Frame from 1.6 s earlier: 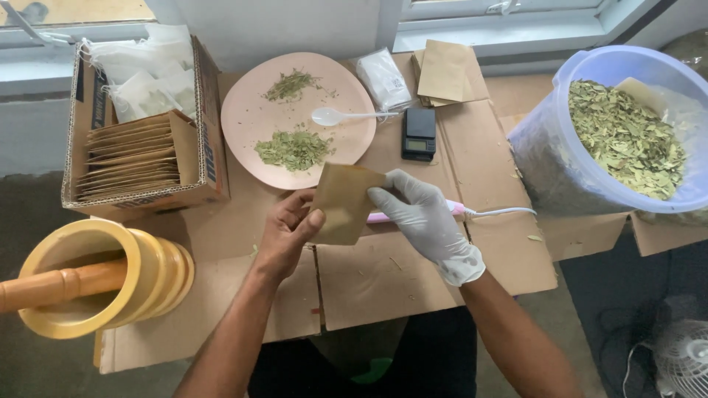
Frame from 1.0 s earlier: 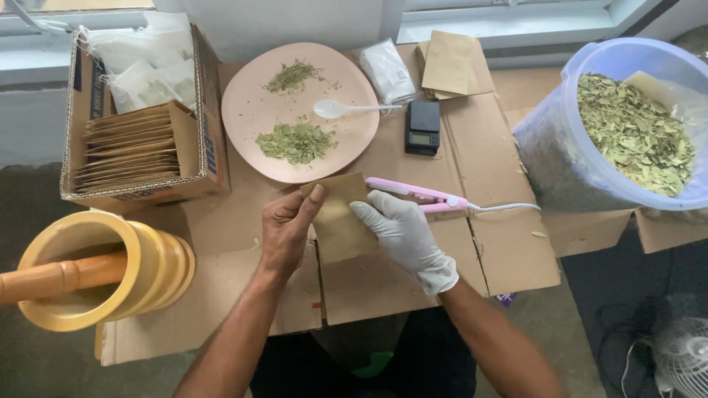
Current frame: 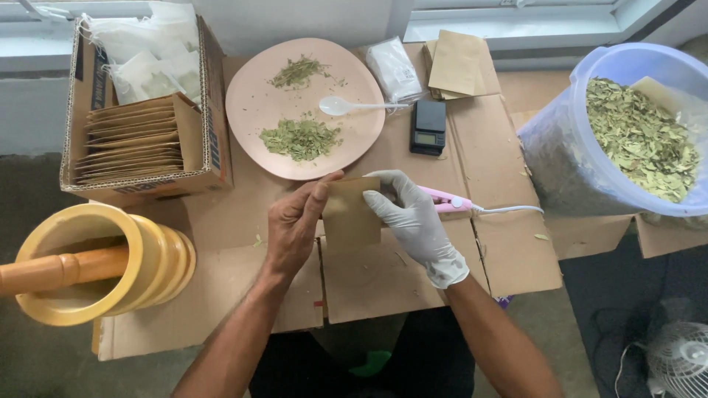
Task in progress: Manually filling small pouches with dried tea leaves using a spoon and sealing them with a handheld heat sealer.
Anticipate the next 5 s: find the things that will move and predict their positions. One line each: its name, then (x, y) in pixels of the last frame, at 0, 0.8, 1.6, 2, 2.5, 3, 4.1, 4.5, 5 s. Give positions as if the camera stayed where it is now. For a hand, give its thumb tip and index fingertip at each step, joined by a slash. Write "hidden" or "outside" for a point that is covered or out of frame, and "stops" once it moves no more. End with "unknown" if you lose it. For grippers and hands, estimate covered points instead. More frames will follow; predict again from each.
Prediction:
brown kraft paper pouch: (352, 214) (359, 200) (351, 213) (353, 215) (355, 221) (355, 224) (358, 234) (358, 223) (358, 229)
left hand: (323, 183)/(342, 174) (334, 206)/(332, 161) (363, 219)/(372, 187) (352, 220)/(363, 183) (361, 228)/(380, 183) (371, 234)/(380, 186) (372, 242)/(376, 200) (360, 243)/(368, 191) (356, 236)/(367, 172)
right hand: (358, 191)/(361, 176) (373, 193)/(367, 176) (380, 214)/(376, 195) (373, 219)/(372, 210) (365, 226)/(356, 223) (373, 236)/(367, 226) (362, 247)/(367, 245) (381, 236)/(379, 191) (370, 231)/(373, 215)

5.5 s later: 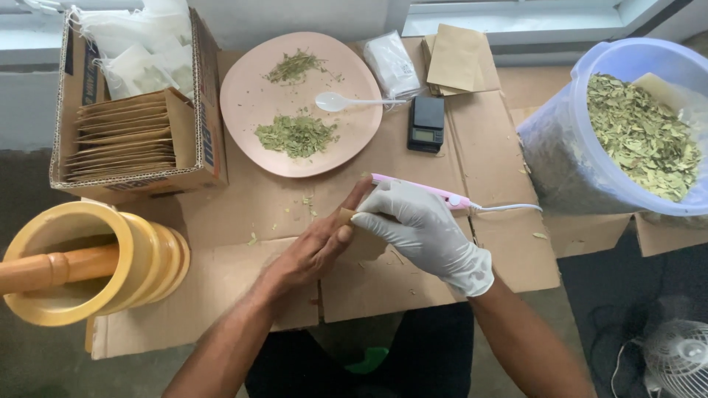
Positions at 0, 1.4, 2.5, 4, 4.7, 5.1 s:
brown kraft paper pouch: (361, 235) (350, 234) (349, 244) (362, 213) (356, 200) (362, 208)
pink handheld heat sealer: (420, 195) (420, 195) (420, 195) (420, 195) (450, 181) (444, 197)
left hand: (353, 227)/(369, 176) (350, 205)/(350, 195) (335, 206)/(341, 196) (351, 206)/(356, 200) (321, 195)/(338, 194) (335, 199)/(351, 205)
right hand: (357, 218)/(355, 219) (369, 206)/(370, 205) (364, 213)/(359, 198) (390, 186)/(386, 188) (448, 200)/(455, 167) (425, 206)/(432, 168)

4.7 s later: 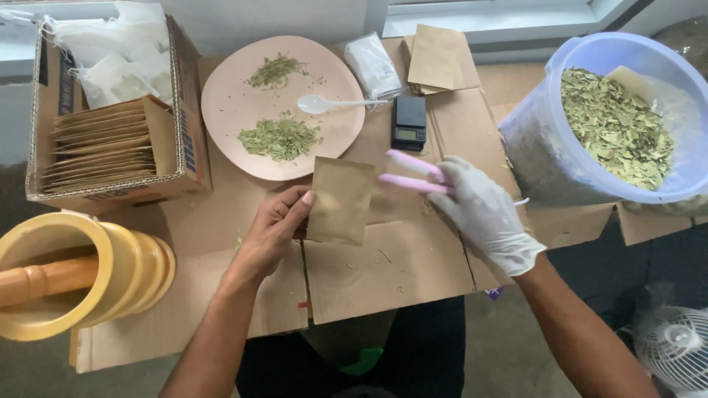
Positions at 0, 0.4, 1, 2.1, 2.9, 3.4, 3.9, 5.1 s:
brown kraft paper pouch: (341, 200) (346, 208) (351, 214) (336, 206) (336, 203) (334, 200) stops
pink handheld heat sealer: (431, 178) (423, 194) (392, 191) (374, 185) (375, 183) (372, 181) (374, 180) (377, 178)
left hand: (305, 197)/(323, 195) (319, 200)/(335, 205) (329, 201)/(344, 211) (317, 191)/(337, 196) (320, 199)/(335, 187) (316, 193)/(330, 185) (322, 190)/(332, 183) (314, 174)/(328, 189)
right hand: (431, 197)/(437, 165) (407, 203)/(413, 167) (382, 200)/(387, 181) (371, 189)/(372, 183) (369, 185)/(368, 181) stops

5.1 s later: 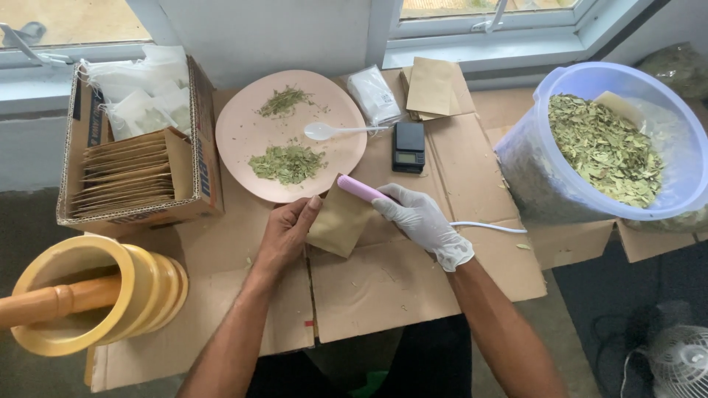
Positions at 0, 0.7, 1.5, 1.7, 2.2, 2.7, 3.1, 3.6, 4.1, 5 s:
brown kraft paper pouch: (340, 217) (339, 216) (341, 215) (341, 215) (342, 215) (341, 214) (342, 214) (341, 215) (342, 214) (317, 205)
pink handheld heat sealer: (379, 199) (379, 198) (380, 197) (380, 197) (379, 197) (379, 197) (380, 196) (379, 196) (379, 196) (422, 198)
left hand: (319, 197)/(333, 210) (321, 198)/(330, 196) (319, 191)/(327, 206) (322, 194)/(332, 203) (326, 199)/(334, 200) (324, 198)/(333, 198) (322, 199)/(332, 200) (324, 200)/(335, 202) (326, 200)/(336, 201) (295, 199)/(299, 195)
right hand: (371, 201)/(370, 199) (372, 200)/(370, 199) (372, 199)/(370, 198) (372, 200)/(370, 198) (371, 201)/(369, 199) (371, 200)/(369, 198) (371, 198)/(370, 196) (372, 199)/(371, 198) (371, 200)/(370, 199) (409, 214)/(419, 182)

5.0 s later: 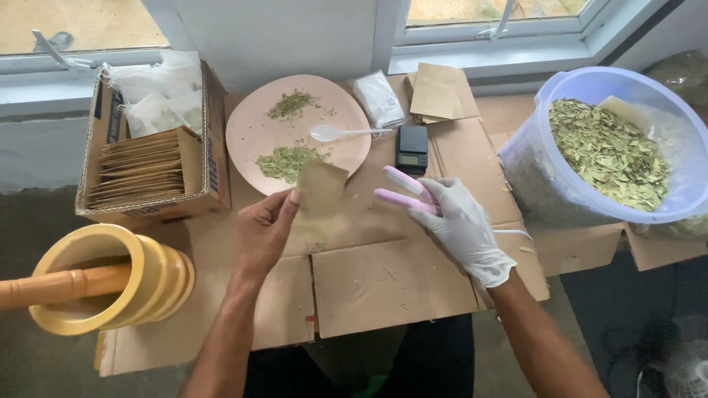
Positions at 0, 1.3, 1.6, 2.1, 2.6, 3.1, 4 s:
brown kraft paper pouch: (319, 201) (172, 152) hidden hidden hidden hidden hidden
pink handheld heat sealer: (423, 198) (420, 210) stops
left hand: (297, 195)/(302, 192) (175, 143)/(176, 161) (154, 137)/(148, 130) (125, 127)/(154, 116) (136, 106)/(135, 89) (132, 103)/(139, 107) (172, 77)/(169, 81)
right hand: (409, 213)/(420, 182) (409, 223)/(418, 189) (409, 222)/(419, 189) (407, 224)/(413, 193) (410, 220)/(419, 194) (402, 252)/(400, 253) (408, 232)/(401, 224)

